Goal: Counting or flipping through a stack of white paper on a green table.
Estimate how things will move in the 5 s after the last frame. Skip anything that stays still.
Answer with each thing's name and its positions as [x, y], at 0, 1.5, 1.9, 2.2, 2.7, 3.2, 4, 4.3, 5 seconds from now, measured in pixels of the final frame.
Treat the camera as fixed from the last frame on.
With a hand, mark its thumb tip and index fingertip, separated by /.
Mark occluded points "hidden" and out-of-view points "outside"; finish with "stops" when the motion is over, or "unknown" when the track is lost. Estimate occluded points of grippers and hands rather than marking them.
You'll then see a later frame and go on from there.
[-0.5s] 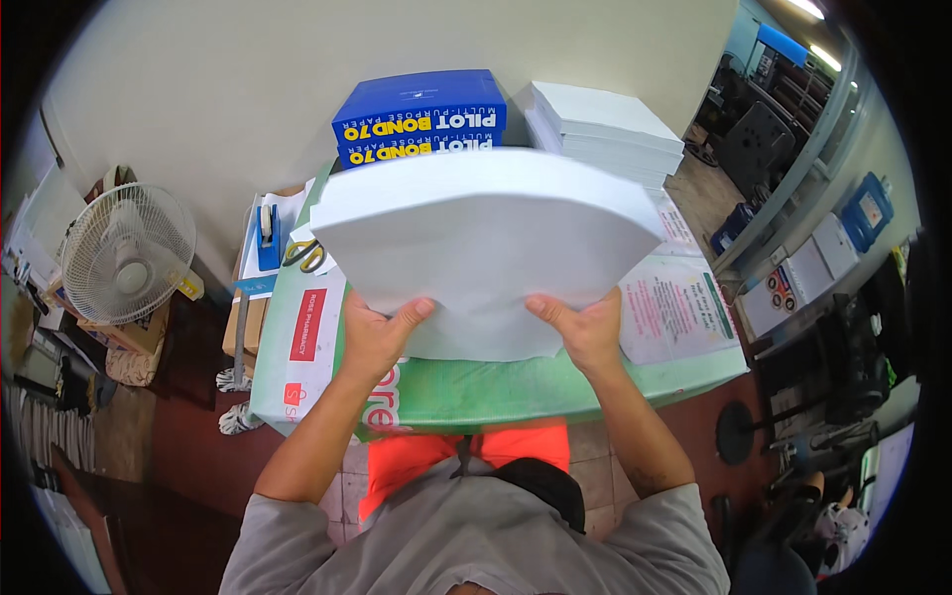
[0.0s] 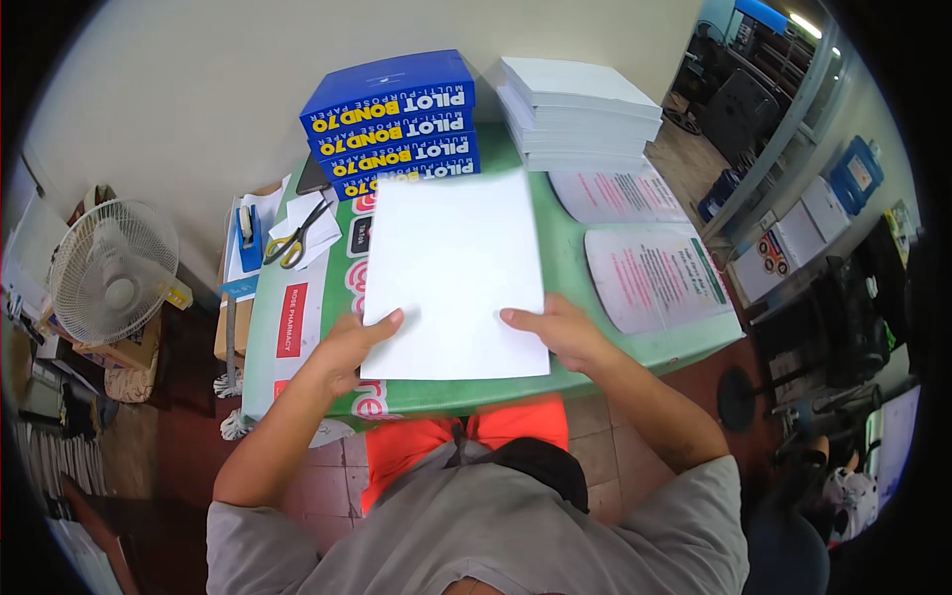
stack of white paper: [454, 277] [443, 254] [443, 254] [440, 284] [441, 334] [433, 369] [447, 313] [482, 327] [484, 333]
left hand: [403, 316]/[401, 313] [371, 274]/[342, 247] [379, 289]/[357, 260] [376, 300]/[365, 286] [372, 308]/[368, 304] [358, 342]/[370, 345] [378, 308]/[374, 316] [406, 332]/[386, 307] [424, 297]/[401, 256]
right hand: [505, 310]/[500, 303] [531, 254]/[550, 216] [526, 265]/[538, 229] [524, 255]/[520, 240] [530, 332]/[525, 288] [532, 357]/[533, 319] [534, 299]/[537, 266] [538, 295]/[528, 275] [511, 278]/[514, 247]

